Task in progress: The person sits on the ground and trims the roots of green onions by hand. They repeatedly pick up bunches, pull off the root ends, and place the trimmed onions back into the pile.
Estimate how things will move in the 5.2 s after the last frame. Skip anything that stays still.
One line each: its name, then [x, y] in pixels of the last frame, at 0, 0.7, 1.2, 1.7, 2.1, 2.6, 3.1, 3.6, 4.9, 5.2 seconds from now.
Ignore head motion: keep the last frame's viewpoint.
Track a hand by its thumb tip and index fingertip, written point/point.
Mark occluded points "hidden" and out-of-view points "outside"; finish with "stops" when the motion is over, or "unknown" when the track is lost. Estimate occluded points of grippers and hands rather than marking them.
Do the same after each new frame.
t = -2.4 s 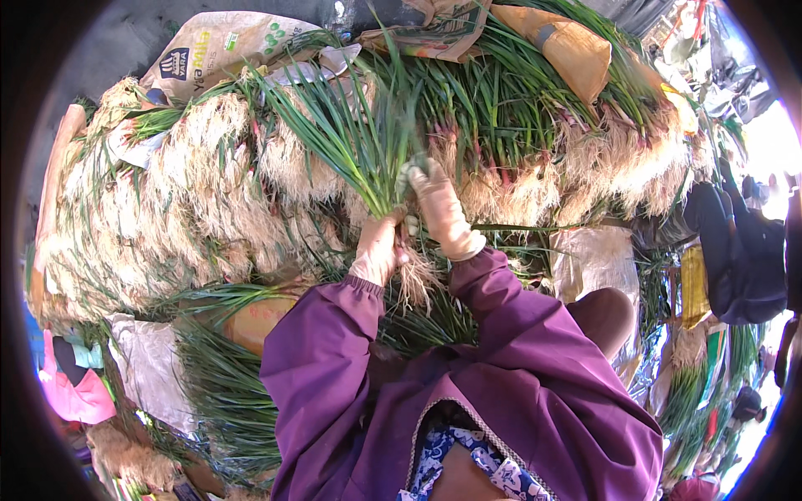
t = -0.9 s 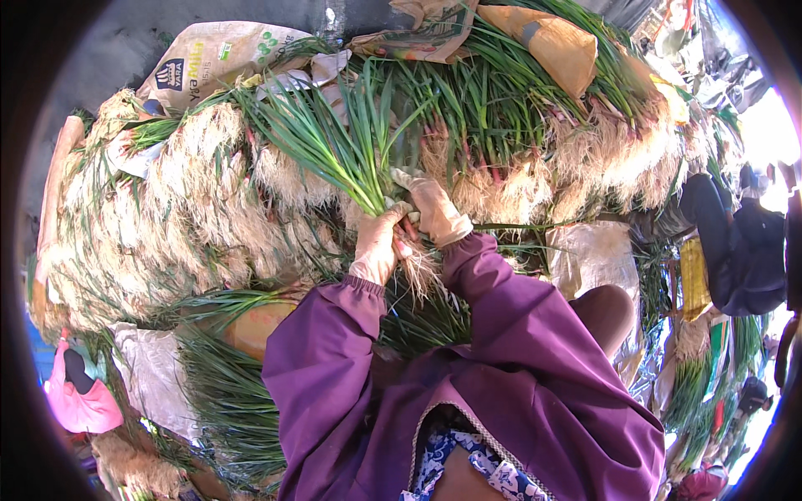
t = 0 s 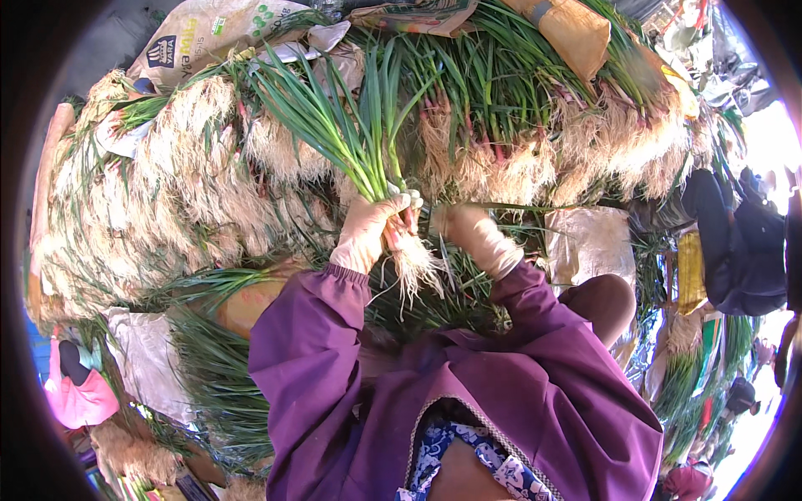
bunch of green onions: [370, 177] [375, 177] [352, 150] [348, 136] [364, 140] [360, 159] [354, 166] [364, 147] [350, 164] [372, 171]
left hand: [408, 199]/[405, 196] [406, 197]/[404, 200] [370, 156]/[389, 159] [368, 141]/[384, 142] [392, 145]/[398, 145] [408, 170]/[403, 175] [393, 174]/[399, 179] [391, 154]/[398, 155] [389, 172]/[392, 171] [406, 181]/[406, 175]
right hand: [432, 228]/[434, 224] [412, 157]/[404, 135] [437, 235]/[440, 227] [467, 163]/[464, 167] [466, 114]/[479, 118] [455, 179]/[460, 182] [446, 145]/[430, 145] [469, 136]/[476, 133] [481, 200]/[464, 209] [466, 245]/[469, 229]

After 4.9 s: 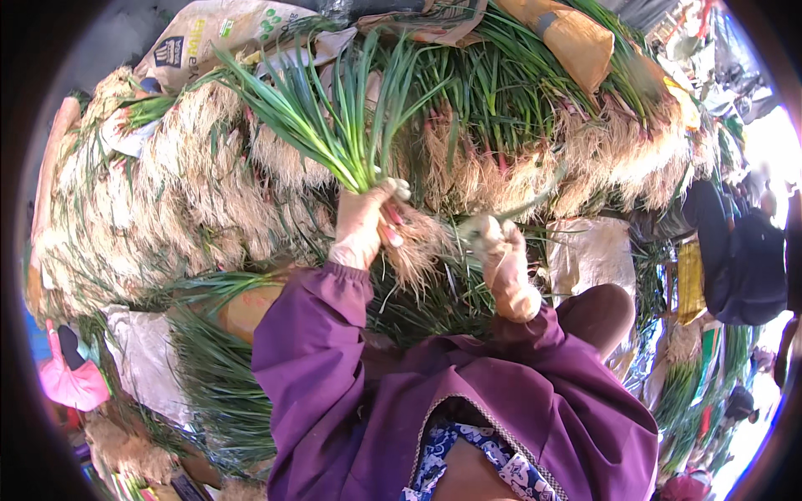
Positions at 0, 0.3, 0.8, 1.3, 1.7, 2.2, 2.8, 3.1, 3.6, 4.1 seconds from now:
bunch of green onions: [356, 172] [377, 180] [342, 151] [352, 155] [367, 169] [357, 175] [338, 159] [345, 159] [362, 176] [352, 175]
left hand: [394, 181]/[397, 180] [411, 190]/[411, 184] [367, 154]/[374, 151] [381, 152]/[384, 157] [406, 170]/[411, 176] [392, 180]/[395, 184] [363, 170]/[366, 153] [376, 161]/[381, 160] [392, 181]/[402, 187] [382, 183]/[384, 176]
right hand: [484, 211]/[468, 219] [468, 254]/[471, 239] [460, 196]/[451, 203] [447, 113]/[460, 110] [440, 183]/[445, 185] [402, 157]/[394, 155] [438, 116]/[441, 121] [447, 113]/[455, 117] [443, 168]/[433, 160] [461, 229]/[457, 226]

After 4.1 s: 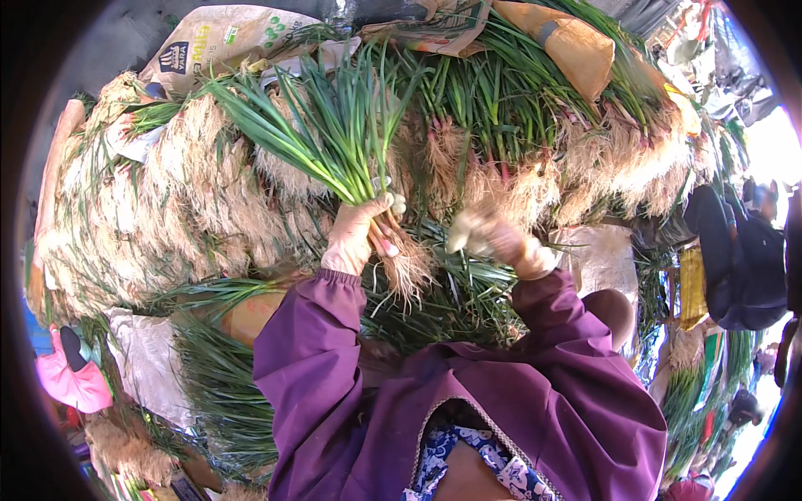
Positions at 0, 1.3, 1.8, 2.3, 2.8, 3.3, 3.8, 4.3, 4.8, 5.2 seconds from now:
bunch of green onions: [357, 185] [366, 182] [368, 186] [368, 190] [370, 197] [344, 191] [340, 189] [372, 206] [368, 205] [353, 200]
single green onion: hidden [477, 151] [396, 186] hidden hidden hidden hidden hidden hidden hidden
left hand: [386, 194]/[388, 186] [396, 183]/[398, 187] [406, 189]/[414, 191] [399, 196]/[405, 204] [404, 212]/[408, 219] [372, 196]/[377, 200] [363, 196]/[368, 201] [407, 217]/[411, 231] [399, 211]/[408, 231] [384, 210]/[389, 219]
right hand: [464, 239]/[460, 236] [493, 168]/[498, 161] [477, 181]/[467, 187] [409, 157]/[399, 159] [430, 141]/[418, 158] [457, 229]/[442, 216] [451, 217]/[457, 212] [423, 240]/[428, 230] [401, 178]/[402, 173] [407, 188]/[401, 185]

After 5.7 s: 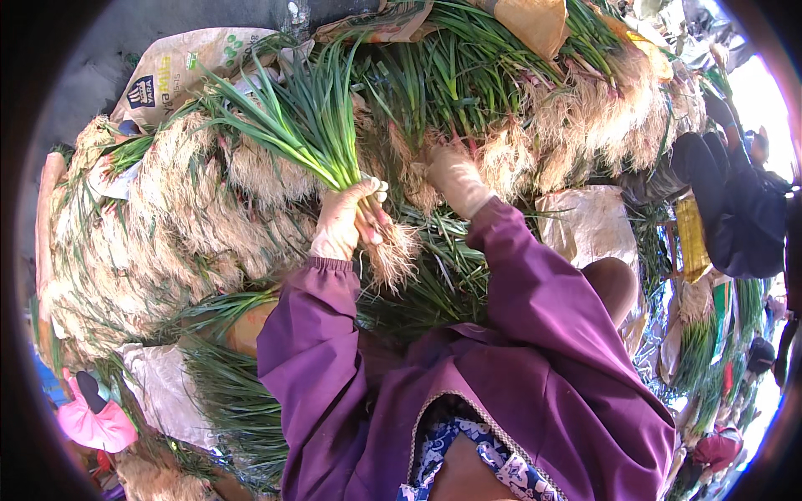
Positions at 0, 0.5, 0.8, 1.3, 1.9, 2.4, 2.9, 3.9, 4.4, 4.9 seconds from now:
bunch of green onions: [338, 173] [365, 191] [357, 194] [355, 194] [359, 199] [315, 182] [342, 188] [345, 205] [290, 202] [357, 200]
left hand: [372, 178]/[378, 186] [397, 197]/[400, 209] [389, 204]/[394, 215] [380, 207]/[390, 211] [384, 207]/[392, 209] [329, 188]/[340, 171] [374, 197]/[379, 196] [371, 217]/[382, 214] [316, 209]/[322, 191] [387, 211]/[396, 215]
right hand: [426, 164]/[435, 161] [413, 235]/[419, 226] [402, 197]/[398, 207] [388, 150]/[382, 154] [401, 215]/[400, 217] [386, 135]/[403, 130] [410, 209]/[419, 201] [422, 194]/[424, 180] [400, 140]/[409, 131] [414, 228]/[411, 228]

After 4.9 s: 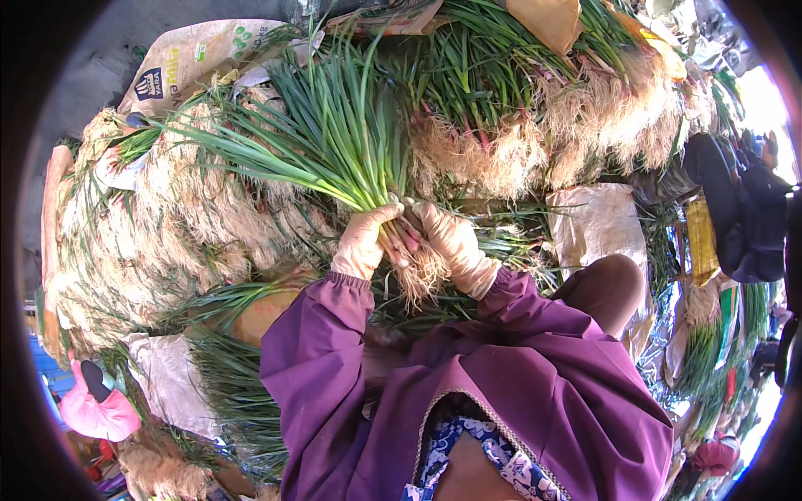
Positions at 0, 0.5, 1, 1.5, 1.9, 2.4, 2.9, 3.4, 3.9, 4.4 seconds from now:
bunch of green onions: [367, 192] [366, 198] [369, 200] [375, 192] [371, 197] [371, 191] [358, 180] [345, 178] [346, 180] [371, 181]
single green onion: hidden hidden hidden hidden hidden hidden hidden [428, 144] [430, 185] [399, 179]
left hand: [397, 204]/[406, 207] [396, 209]/[401, 215] [396, 214]/[408, 221] [400, 208]/[411, 216] [393, 211]/[411, 212] [389, 203]/[416, 195] [379, 190]/[392, 188] [370, 184]/[383, 186] [363, 187]/[380, 193] [387, 193]/[403, 208]
right hand: [424, 221]/[421, 221] [407, 165]/[402, 165] [407, 184]/[408, 168] [417, 150]/[407, 150] [456, 245]/[467, 243] [478, 221]/[478, 222] [427, 263]/[428, 257] [430, 161]/[438, 162] [431, 205]/[437, 195] [399, 186]/[397, 180]

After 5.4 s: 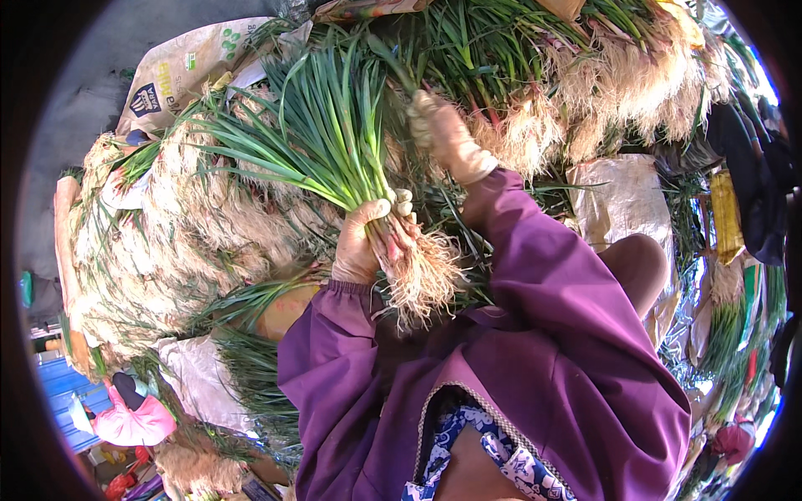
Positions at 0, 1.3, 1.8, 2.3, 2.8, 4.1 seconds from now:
bunch of green onions: [363, 190] [334, 170] [368, 176] [358, 175] stops
single green onion: hidden [422, 102] [402, 163] [390, 162] [385, 163] hidden
left hand: [376, 203]/[399, 194] [348, 172]/[364, 161] [387, 182]/[408, 187] [373, 181]/[390, 173] [358, 188]/[379, 178] [378, 179]/[399, 178]
right hand: [413, 106]/[405, 115] [429, 115]/[436, 110] [426, 172]/[416, 171] [480, 207]/[481, 204] [441, 182]/[437, 182] [493, 170]/[476, 172]

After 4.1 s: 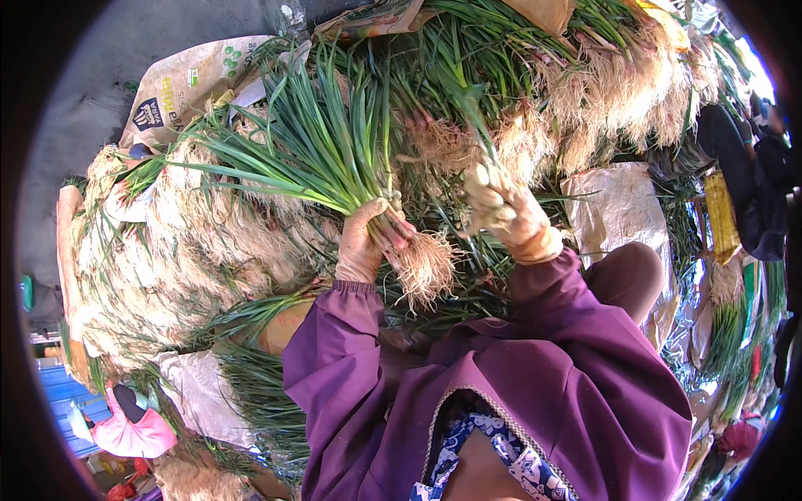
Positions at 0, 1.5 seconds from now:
left hand: [377, 196]/[397, 195] [358, 200]/[390, 202]
right hand: [487, 185]/[470, 187] [389, 152]/[381, 167]

